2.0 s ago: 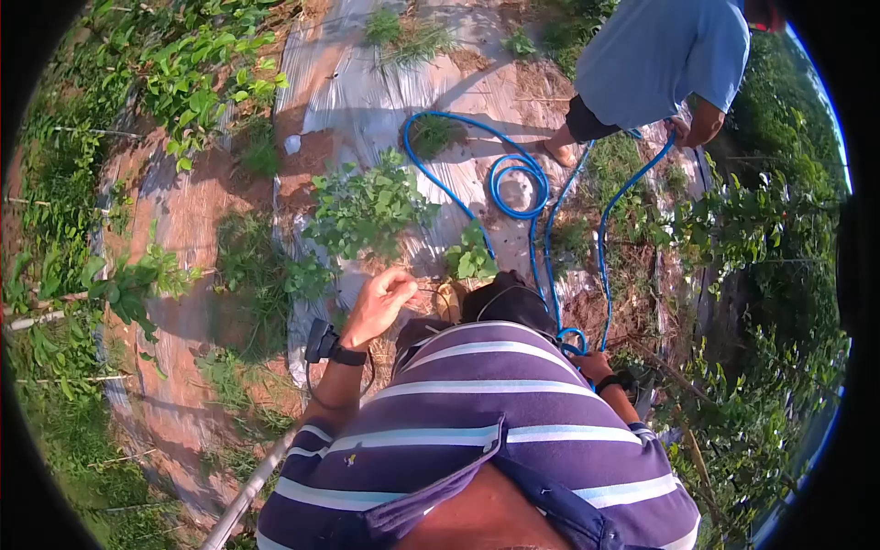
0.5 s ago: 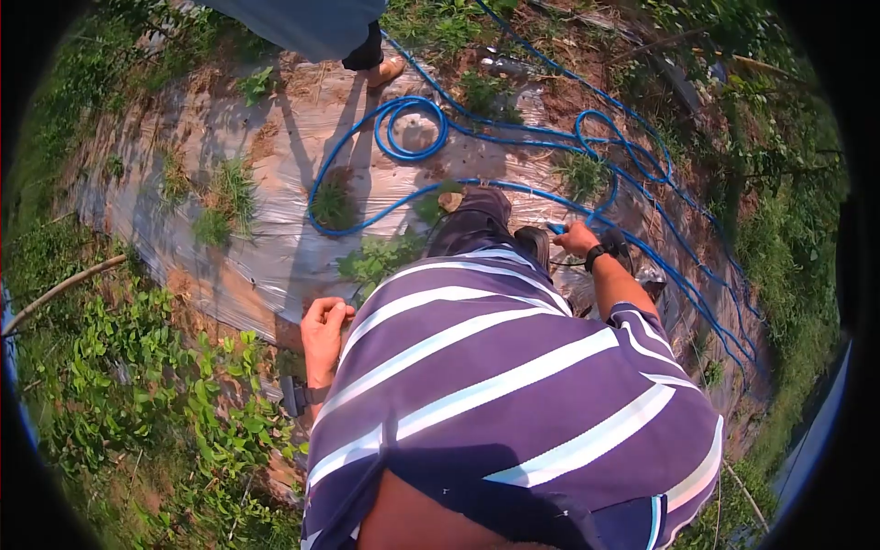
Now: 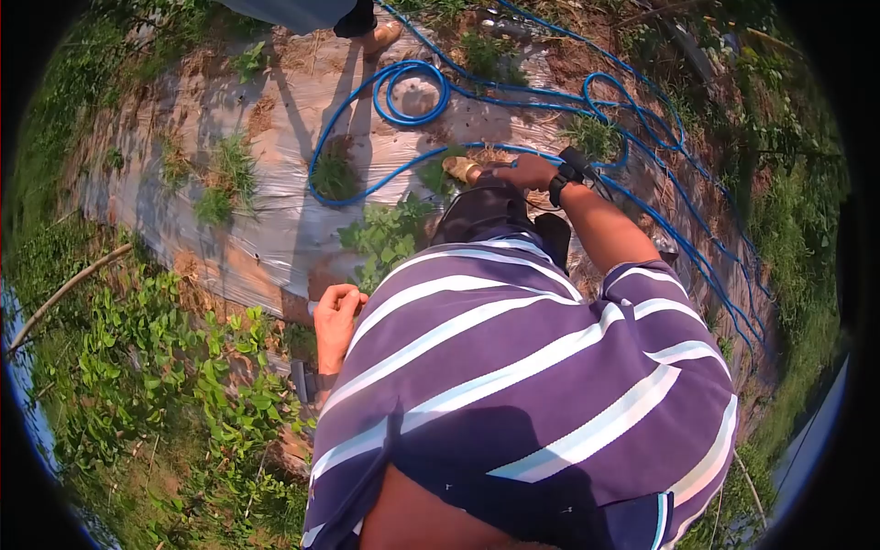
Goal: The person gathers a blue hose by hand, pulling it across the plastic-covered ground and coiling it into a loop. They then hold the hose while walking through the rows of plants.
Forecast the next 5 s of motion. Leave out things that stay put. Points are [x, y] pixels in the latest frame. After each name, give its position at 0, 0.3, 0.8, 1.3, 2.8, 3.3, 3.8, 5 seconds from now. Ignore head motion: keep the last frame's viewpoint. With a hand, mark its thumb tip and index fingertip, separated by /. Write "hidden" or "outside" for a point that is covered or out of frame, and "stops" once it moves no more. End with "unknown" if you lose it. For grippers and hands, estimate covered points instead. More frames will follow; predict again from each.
blue hose: [520, 150] [528, 154] [524, 160] [418, 112] [441, 103] [431, 106] [409, 128] [445, 304]
left hand: [356, 291]/[358, 291] [369, 283]/[371, 284] [361, 288]/[364, 287] [343, 309]/[347, 304] [339, 284]/[343, 280] [345, 292]/[348, 289] [340, 297]/[345, 294] [421, 272]/[430, 285]
right hand: [495, 175]/[517, 176] [488, 197]/[498, 181] [539, 180]/[544, 181] [533, 185]/[547, 185] [531, 181]/[555, 180] [533, 180]/[548, 180] [505, 190]/[517, 181] [333, 267]/[348, 252]

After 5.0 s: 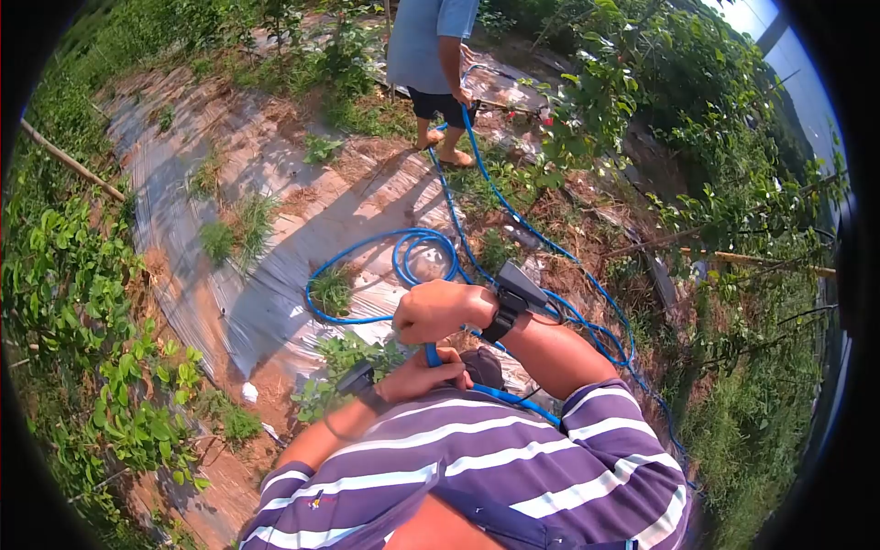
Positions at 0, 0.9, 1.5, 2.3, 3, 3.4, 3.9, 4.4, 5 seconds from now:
blue hose: [474, 389] [467, 354] [453, 305] [452, 220] [484, 231] [458, 235] [488, 248] [468, 251] [470, 242]
left hand: [462, 365]/[463, 377] [435, 281]/[432, 304] [389, 190]/[396, 198] [346, 247]/[351, 250] [327, 172]/[330, 175] [315, 139]/[317, 144] [342, 177]/[345, 181] [327, 179]/[330, 184] [324, 192]/[326, 197]
right hand: [409, 333]/[419, 330] [464, 285]/[461, 265] [525, 383]/[527, 393] [481, 189]/[480, 204] [500, 280]/[499, 290] [470, 299]/[469, 312] [488, 308]/[486, 321] [467, 317]/[466, 329] [460, 298]/[461, 314]

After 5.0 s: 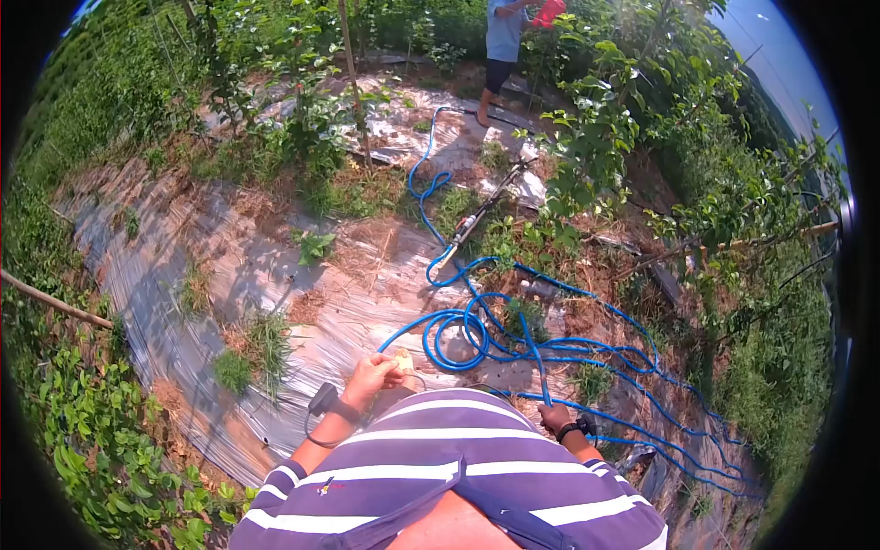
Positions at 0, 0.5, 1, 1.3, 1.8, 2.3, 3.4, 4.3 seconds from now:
left hand: [394, 361]/[397, 366] [405, 361]/[408, 365] [412, 365]/[415, 369] [414, 366]/[417, 370] [416, 367]/[418, 371] [418, 366]/[420, 371] [416, 370]/[417, 374] [409, 366]/[412, 370]

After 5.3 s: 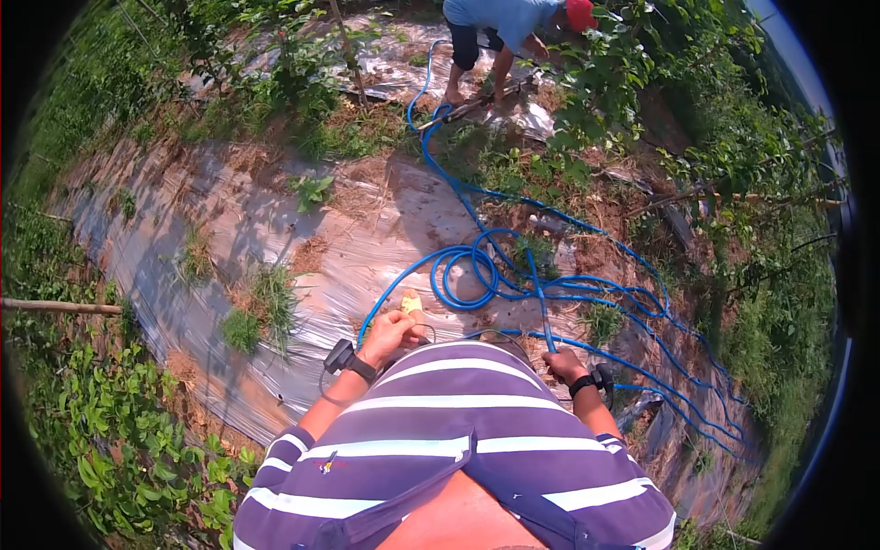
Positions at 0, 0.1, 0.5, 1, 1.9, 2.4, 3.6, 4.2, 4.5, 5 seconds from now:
blue hose: [538, 289] [535, 286] [508, 268] [478, 297] [344, 224] [331, 216] [247, 100] [310, 41] [251, 39] [345, 112]
left hand: [412, 319]/[414, 324] [413, 318]/[414, 323] [444, 292]/[453, 307] [415, 212]/[432, 220] [201, 152]/[216, 150] [230, 95]/[243, 100] [220, 76]/[221, 78] [232, 95]/[236, 97] [249, 122]/[261, 121] [334, 84]/[324, 98]
right hand: [544, 355]/[549, 365] [542, 352]/[547, 362] [512, 316]/[518, 326] [501, 327]/[508, 320] [525, 305]/[532, 311] [503, 321]/[512, 320] [311, 29]/[318, 36] [225, 59]/[228, 52] [260, 32]/[265, 29] [273, 93]/[275, 86]

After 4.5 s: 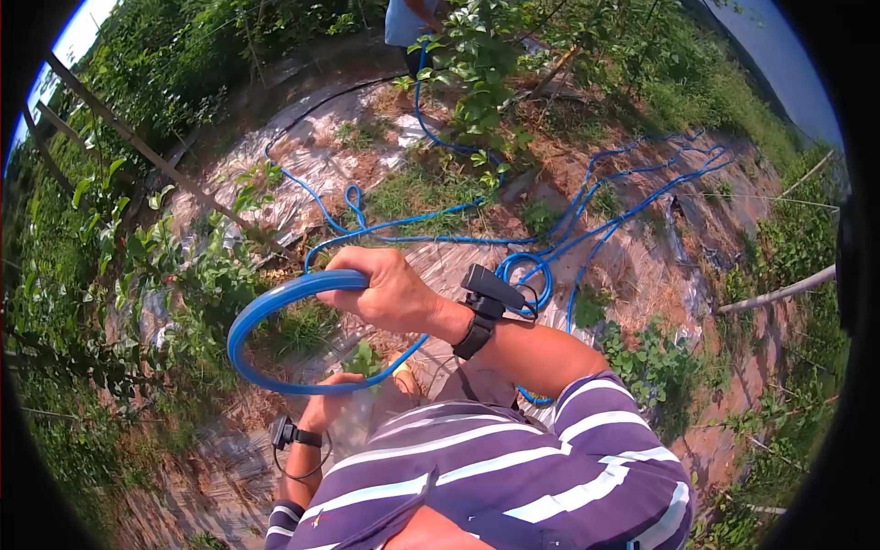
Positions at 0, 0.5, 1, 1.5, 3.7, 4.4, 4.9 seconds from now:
blue hose: [247, 324] [550, 273] [512, 294] [418, 370] [493, 344] [395, 289] [370, 320]
left hand: [357, 398]/[364, 382] [455, 263]/[474, 285] [442, 251]/[452, 252] [390, 421]/[399, 408] [412, 363]/[414, 359] [392, 399]/[396, 397] [341, 281]/[350, 282]
right hand: [328, 305]/[329, 293] [455, 343]/[458, 335] [478, 339]/[464, 326] [441, 284]/[447, 292] [572, 316]/[568, 315] [348, 227]/[347, 209] [384, 356]/[376, 344]

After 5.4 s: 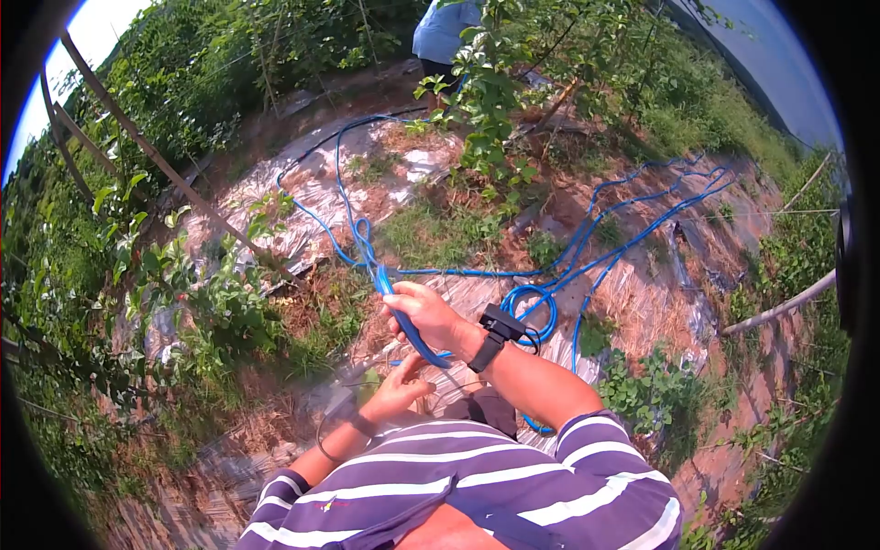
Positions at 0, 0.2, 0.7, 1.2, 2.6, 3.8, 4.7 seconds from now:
blue hose: [413, 337] [402, 346] [385, 355] [435, 379] [408, 401] [384, 389] [423, 402]
left hand: [427, 377]/[430, 350] [443, 370]/[448, 365] [328, 309]/[340, 313] [365, 348]/[371, 354] [356, 374]/[360, 378] [319, 390]/[324, 394] [367, 435]/[375, 434]
right hand: [385, 296]/[385, 303] [372, 306]/[371, 313] [419, 393]/[417, 389] [488, 390]/[485, 381] [453, 405]/[454, 398] [435, 363]/[428, 357] [450, 364]/[444, 357]

